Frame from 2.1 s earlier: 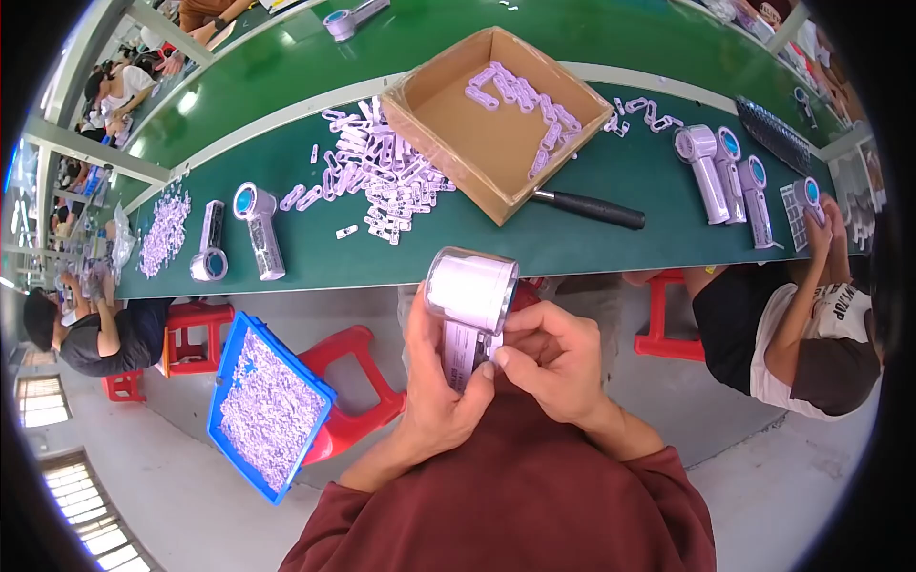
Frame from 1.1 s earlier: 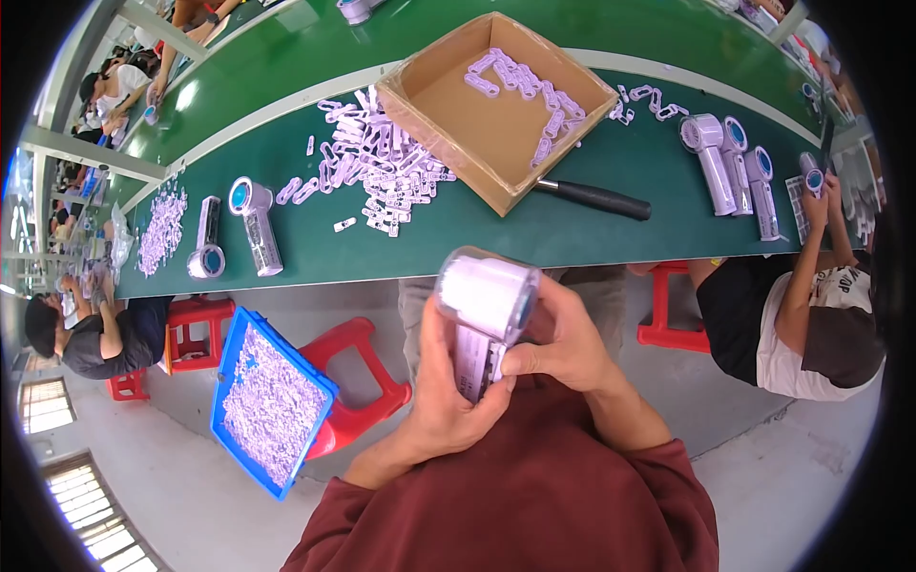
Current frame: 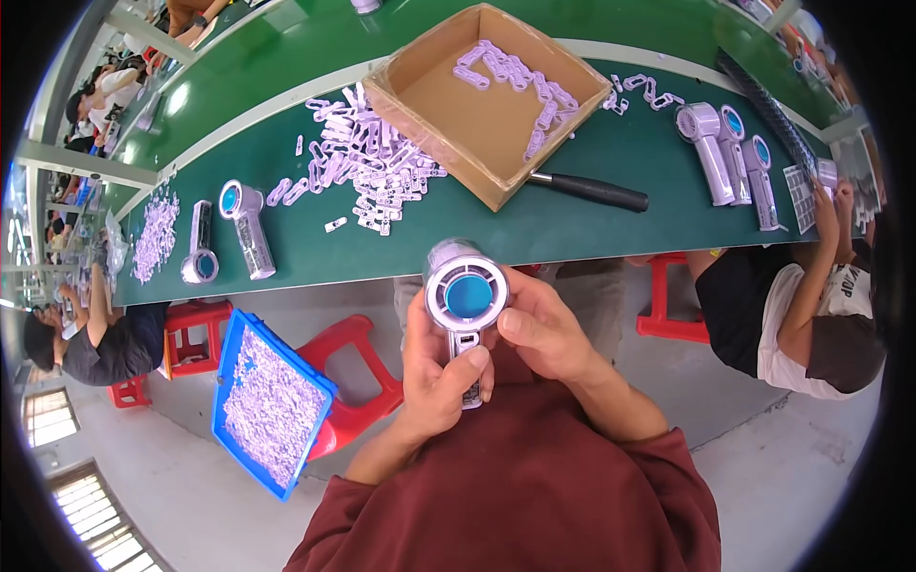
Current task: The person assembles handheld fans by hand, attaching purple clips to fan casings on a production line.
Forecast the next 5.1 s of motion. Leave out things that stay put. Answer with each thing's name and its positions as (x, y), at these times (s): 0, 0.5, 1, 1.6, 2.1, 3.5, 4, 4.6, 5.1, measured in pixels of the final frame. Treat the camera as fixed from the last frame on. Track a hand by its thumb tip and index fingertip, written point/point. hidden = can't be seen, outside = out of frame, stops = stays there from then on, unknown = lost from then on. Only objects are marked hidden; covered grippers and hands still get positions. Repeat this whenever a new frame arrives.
purple handheld fan: (467, 317) (482, 302) (799, 178) (783, 190) stops
purple handheld fan: (706, 149) (706, 149) (706, 149) (706, 149) (703, 146) (372, 319) (406, 313) (453, 294) (441, 297)
small purple clip: hidden hidden hidden hidden hidden (440, 136) (437, 353) (480, 330) (493, 328)
left hand: (484, 349)/(455, 280) (521, 358)/(460, 275) (475, 346)/(463, 293) (502, 340)/(498, 299) (510, 352)/(511, 311) (390, 353)/(364, 291) (424, 369)/(399, 277) (477, 338)/(451, 280) (461, 321)/(438, 259)
right hand: (504, 314)/(470, 290) (470, 363)/(478, 269) (791, 173)/(801, 175) (726, 171)/(745, 166) (714, 183)/(731, 171) (455, 152)/(458, 124) (438, 372)/(426, 353) (485, 345)/(474, 315) (504, 332)/(486, 312)

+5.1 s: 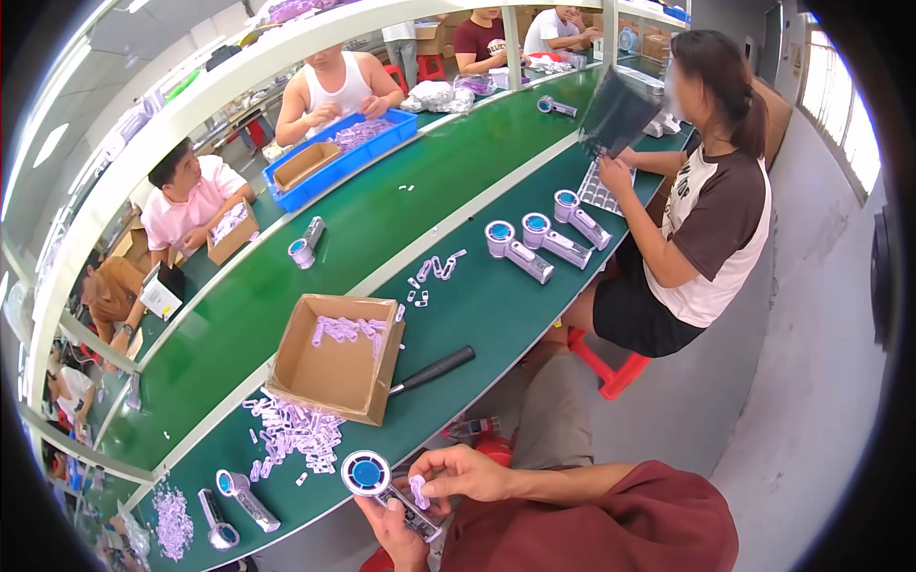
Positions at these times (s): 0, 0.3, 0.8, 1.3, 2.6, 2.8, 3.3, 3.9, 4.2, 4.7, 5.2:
purple handheld fan: (382, 490) (392, 481) (399, 471) (400, 471) (414, 478) (410, 482) (428, 479) (435, 474) (426, 469) (425, 474) (408, 459)
small purple clip: (419, 490) (423, 492) (426, 479) (425, 482) (444, 489) (442, 494) (451, 501) hidden hidden hidden hidden
left hand: (395, 497)/(366, 470) (413, 496)/(366, 467) (433, 493)/(367, 458) (437, 494)/(370, 469) (450, 503)/(377, 477) (452, 500)/(377, 476) (467, 507)/(399, 472) (469, 501)/(402, 463) (467, 497)/(411, 460) (452, 499)/(410, 465) (437, 482)/(405, 448)
right hand: (426, 489)/(411, 484) (427, 492)/(415, 485) (434, 480)/(423, 473) (436, 482)/(429, 477) (448, 487)/(443, 479) (446, 493)/(445, 484) (450, 498)/(414, 470) (450, 504)/(418, 459) (442, 483)/(417, 454) (441, 491)/(414, 452) (501, 308)/(498, 292)

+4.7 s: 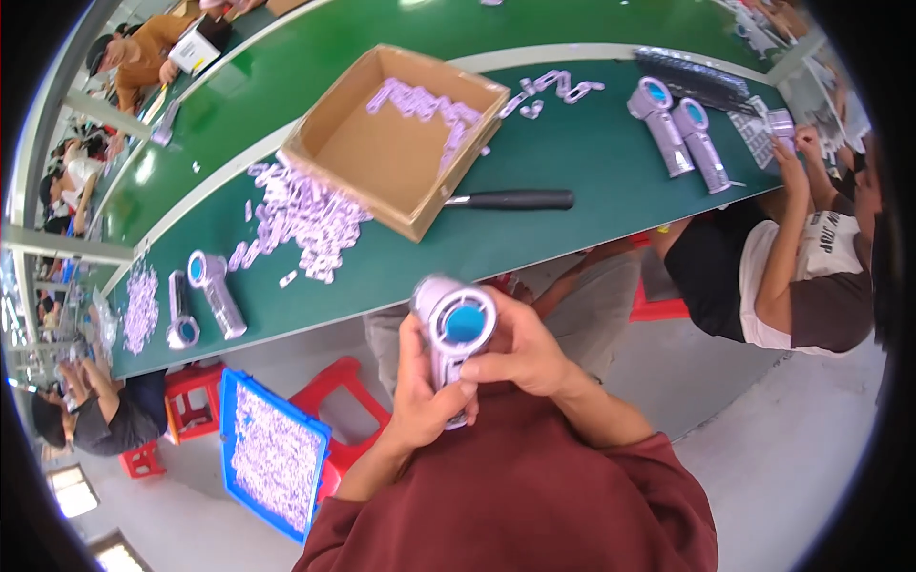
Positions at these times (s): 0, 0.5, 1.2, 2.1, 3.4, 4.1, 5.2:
purple handheld fan: (455, 336) (451, 316) (620, 114) (640, 127) stops
purple handheld fan: outside outside outside outside outside (432, 286) (316, 353)
left hand: (470, 380)/(435, 309) (470, 358)/(445, 291) (625, 112)/(586, 92) (545, 1)/outside outside (370, 285)/(371, 230) (337, 360)/(359, 322)
right hand: (464, 366)/(449, 296) (621, 174)/(627, 155) (626, 173)/(629, 162) (644, 180)/(647, 180) (633, 149)/(635, 153) (457, 366)/(467, 298) (379, 399)/(365, 345)

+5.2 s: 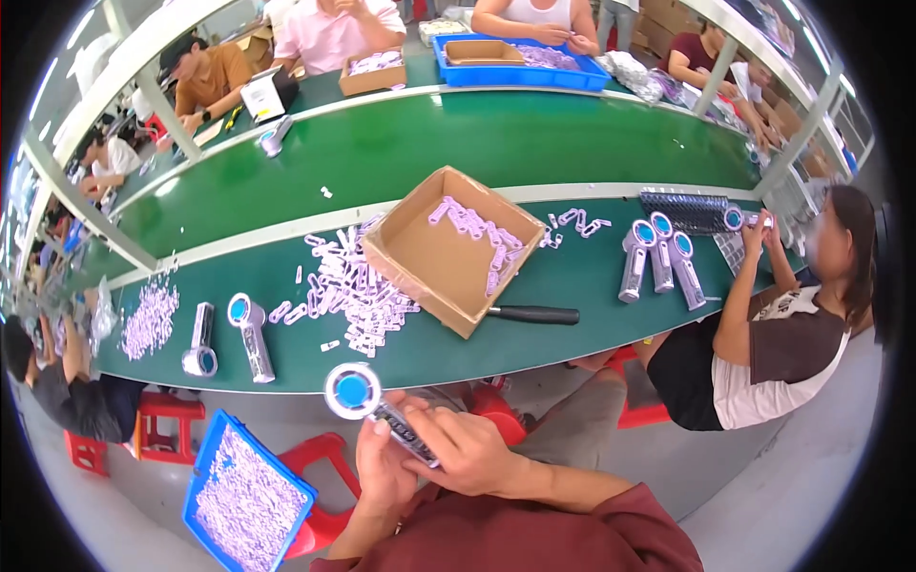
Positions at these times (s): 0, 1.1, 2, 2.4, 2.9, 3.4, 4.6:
purple handheld fan: (375, 409) (374, 426) (418, 431) (443, 416) (445, 417) (453, 423) (484, 432)
small purple clip: hidden (458, 240) (454, 454) (472, 443) (473, 442) (475, 451) hidden
left hand: (381, 421)/(400, 394) (399, 438)/(394, 416) (462, 454)/(450, 425) (467, 458)/(448, 416) (466, 462)/(441, 414) (467, 465)/(433, 403) (492, 474)/(455, 419)
right hand: (409, 459)/(412, 410) (476, 244)/(470, 240) (461, 457)/(449, 437) (479, 444)/(472, 424) (478, 449)/(476, 428) (479, 452)/(479, 440) (493, 466)/(480, 407)

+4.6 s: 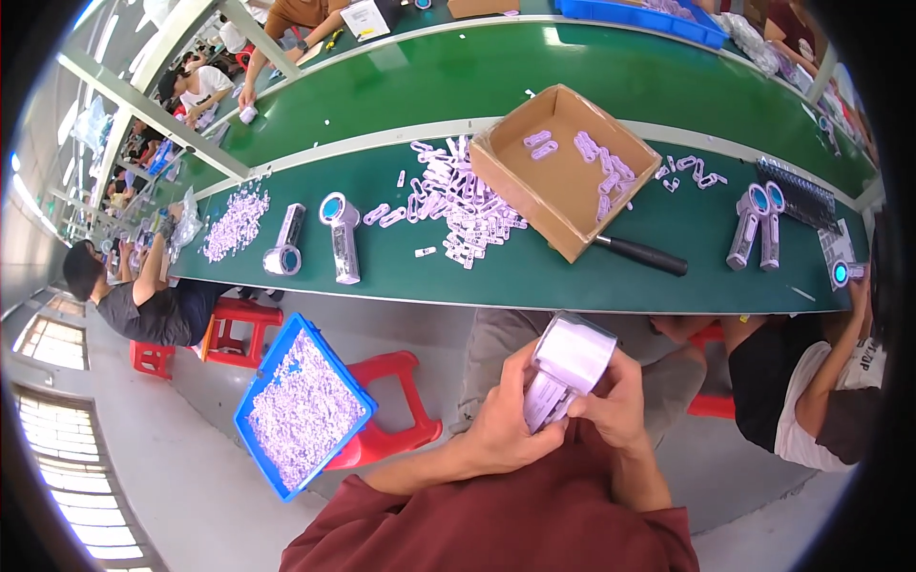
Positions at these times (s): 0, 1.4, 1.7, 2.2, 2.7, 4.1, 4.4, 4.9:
purple handheld fan: (567, 368) (551, 365) (558, 366) (560, 380) (547, 363) (551, 370) (550, 362) (555, 361)
left hand: (562, 418)/(540, 347) (549, 407)/(556, 350) (557, 418)/(559, 362) (575, 454)/(553, 350) (507, 384)/(554, 350) (559, 429)/(544, 355) (544, 419)/(549, 344) (551, 432)/(548, 348)
right hand: (567, 407)/(569, 340) (565, 389)/(557, 332) (560, 405)/(557, 337) (543, 437)/(559, 335) (543, 409)/(548, 329) (530, 417)/(531, 374) (554, 385)/(530, 363) (533, 399)/(531, 368)

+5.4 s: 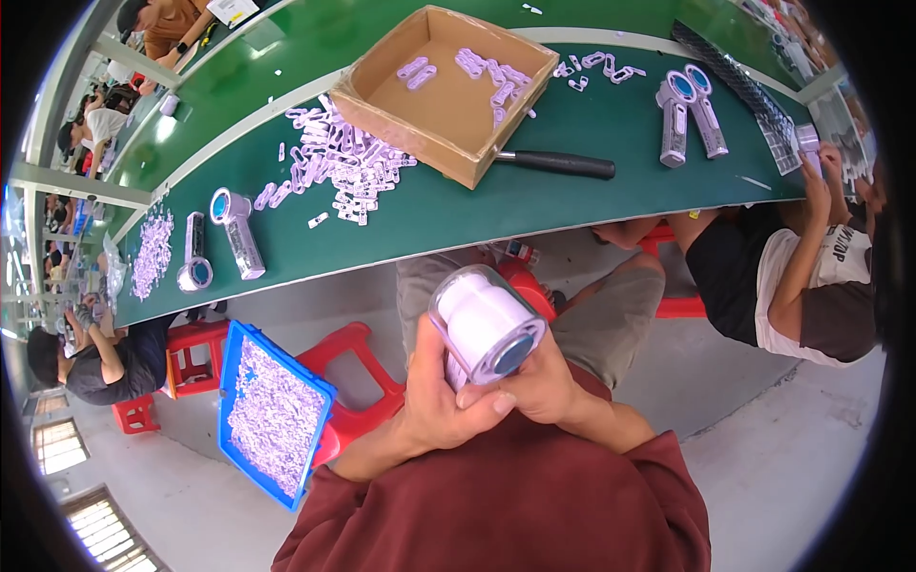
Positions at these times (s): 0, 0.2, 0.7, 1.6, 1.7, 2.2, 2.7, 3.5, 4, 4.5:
purple handheld fan: (482, 330) (479, 305) (476, 304) (748, 210) (743, 198) (764, 160) (755, 157) (805, 152) hidden hidden
purple handheld fan: hidden hidden (256, 71) (256, 71) (256, 71) (256, 71) (292, 46) (373, 169) (389, 304) (357, 294)
left hand: (508, 396)/(468, 303) (499, 366)/(468, 281) (418, 327)/(475, 283) (182, 554)/(200, 547) (172, 542)/(186, 530) (194, 160)/(192, 121) (314, 57)/(273, 42) (359, 234)/(330, 119) (447, 344)/(439, 253) (386, 318)/(391, 288)
right hand: (463, 386)/(462, 354) (465, 350)/(457, 314) (464, 354)/(456, 317) (752, 222)/(727, 195) (748, 208)/(725, 186) (758, 178)/(756, 180) (760, 165)/(772, 173) (461, 226)/(441, 120) (413, 374)/(387, 280) (457, 88)/(451, 75)

